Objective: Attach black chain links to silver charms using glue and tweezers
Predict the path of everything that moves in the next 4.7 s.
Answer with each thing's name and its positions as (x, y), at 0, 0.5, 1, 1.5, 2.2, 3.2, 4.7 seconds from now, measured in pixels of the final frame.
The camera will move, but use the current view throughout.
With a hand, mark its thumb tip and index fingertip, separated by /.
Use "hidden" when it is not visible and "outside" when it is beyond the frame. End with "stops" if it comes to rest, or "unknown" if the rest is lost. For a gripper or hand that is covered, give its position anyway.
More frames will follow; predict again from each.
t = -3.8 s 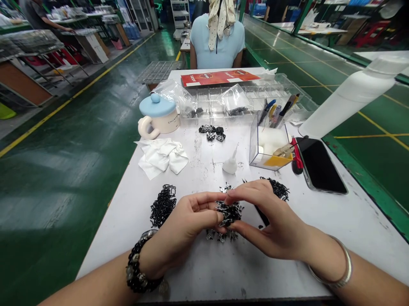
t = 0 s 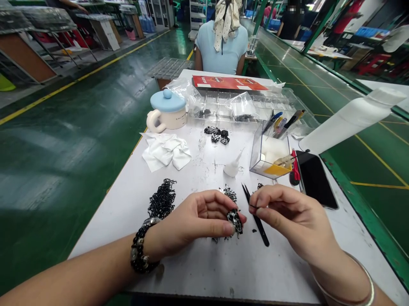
black and silver flower charm: (235, 222) (238, 226) (239, 232) (239, 241) (241, 247) (244, 264) (230, 212)
small black chain link: (252, 206) (247, 220) (244, 224) hidden hidden hidden (260, 210)
left hand: (238, 232)/(236, 211) (238, 238)/(242, 215) (238, 243)/(243, 220) (236, 257)/(243, 231) (237, 270)/(245, 238) (240, 282)/(252, 251) (226, 212)/(237, 205)
right hand: (256, 210)/(258, 208) (251, 222)/(252, 220) (245, 226)/(248, 224) (243, 237)/(248, 233) (248, 250)/(248, 238) (246, 270)/(233, 252) (265, 207)/(263, 214)

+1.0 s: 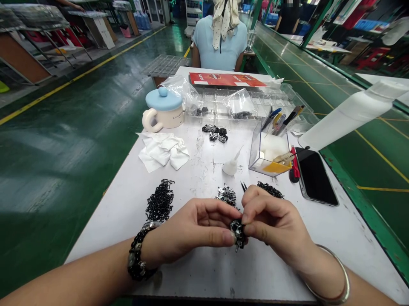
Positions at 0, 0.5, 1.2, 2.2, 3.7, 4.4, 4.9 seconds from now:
black and silver flower charm: (238, 233) (238, 243) (240, 249) (244, 267) (228, 213) stops
small black chain link: (243, 225) hidden hidden hidden (259, 210) (252, 206) (248, 203)
left hand: (237, 245)/(242, 221) (235, 260)/(242, 232) (236, 273)/(244, 240) (239, 286)/(251, 253) (223, 214)/(235, 205) (224, 216)/(238, 206) (229, 216)/(236, 202)
right hand: (243, 227)/(247, 225) (242, 239)/(247, 235) (247, 252)/(247, 240) (245, 273)/(231, 254) (264, 207)/(263, 213) (249, 214)/(245, 216) (255, 203)/(254, 209)

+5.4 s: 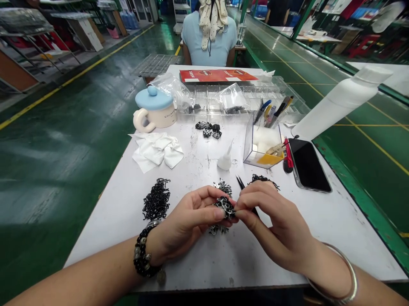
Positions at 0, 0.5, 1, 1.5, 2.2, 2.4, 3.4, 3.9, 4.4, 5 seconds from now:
small white glue bottle: (224, 162) (224, 162) (224, 162) (224, 162) (224, 162) (224, 162) (224, 162) (224, 162) (226, 163) (253, 153)
left hand: (227, 214)/(228, 200) (228, 210)/(228, 199) (228, 210)/(228, 200) (227, 210)/(228, 199) (226, 212)/(232, 193) (224, 224)/(231, 190) (225, 219)/(227, 208) (227, 218)/(224, 210) (220, 209)/(217, 202) (218, 207)/(215, 202)
right hand: (241, 209)/(239, 217) (241, 210)/(235, 211) (245, 209)/(237, 211) (245, 212)/(236, 211) (233, 221)/(227, 199) (236, 215)/(231, 200) (228, 213)/(229, 209) (226, 211)/(234, 215) (221, 166)/(228, 158) (252, 146)/(259, 160)

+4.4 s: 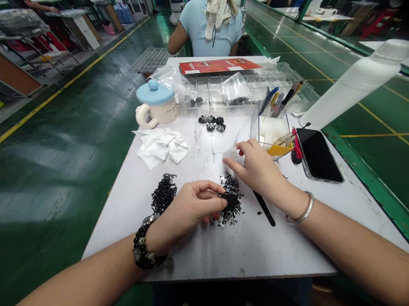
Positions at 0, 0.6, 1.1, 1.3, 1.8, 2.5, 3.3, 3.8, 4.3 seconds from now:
thin black applicator stick: (297, 133) (297, 133) (297, 133) (297, 133) (297, 133) (297, 133) (297, 133) (304, 126) (333, 128)
small white glue bottle: (232, 155) (262, 143) (286, 163) (282, 166) (278, 167) (279, 169) (244, 147) (228, 152) (228, 152)
right hand: (227, 158)/(233, 151) (260, 135)/(268, 150) (274, 159)/(287, 163) (271, 166)/(283, 168) (267, 166)/(282, 172) (268, 168)/(278, 174) (246, 147)/(260, 145) (287, 134)/(292, 122) (320, 136)/(366, 115)

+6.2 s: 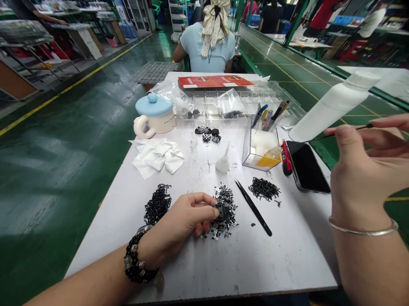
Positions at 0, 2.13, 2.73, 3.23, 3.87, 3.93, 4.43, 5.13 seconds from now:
thin black applicator stick: (337, 133) (283, 146) stops
left hand: (220, 212)/(217, 207) (220, 216)/(216, 210) (222, 218)/(217, 212) (221, 217)/(219, 212) (222, 218)/(218, 211) (222, 217)/(218, 211) (223, 215)/(218, 210) (225, 219)/(221, 212)
right hand: (338, 132)/(369, 117) (248, 196)/(249, 180) (225, 222)/(224, 208) (226, 222)/(224, 209) (226, 221)/(224, 208) (226, 220)/(224, 208) (226, 220)/(225, 207) (227, 219)/(228, 210)

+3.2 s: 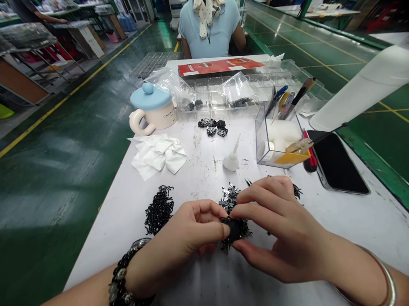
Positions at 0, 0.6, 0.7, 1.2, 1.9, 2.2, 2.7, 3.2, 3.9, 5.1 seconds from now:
black and silver flower charm: (234, 228) (234, 229) (234, 228) (235, 227) (236, 230) (236, 231) (238, 229) (237, 226) (238, 224) (202, 127)
left hand: (232, 230)/(229, 223) (234, 231)/(228, 222) (234, 231)/(227, 221) (234, 228)/(227, 219) (238, 235)/(232, 223) (237, 235)/(232, 223) (239, 231)/(233, 220) (235, 211)/(236, 238) (238, 230)/(235, 216) (210, 135)/(207, 130)
right hand: (238, 238)/(236, 221) (239, 237)/(235, 221) (239, 236)/(236, 221) (239, 235)/(237, 219) (240, 235)/(242, 224) (240, 235)/(242, 224) (241, 237)/(241, 219) (240, 231)/(242, 222) (244, 232)/(242, 219) outside

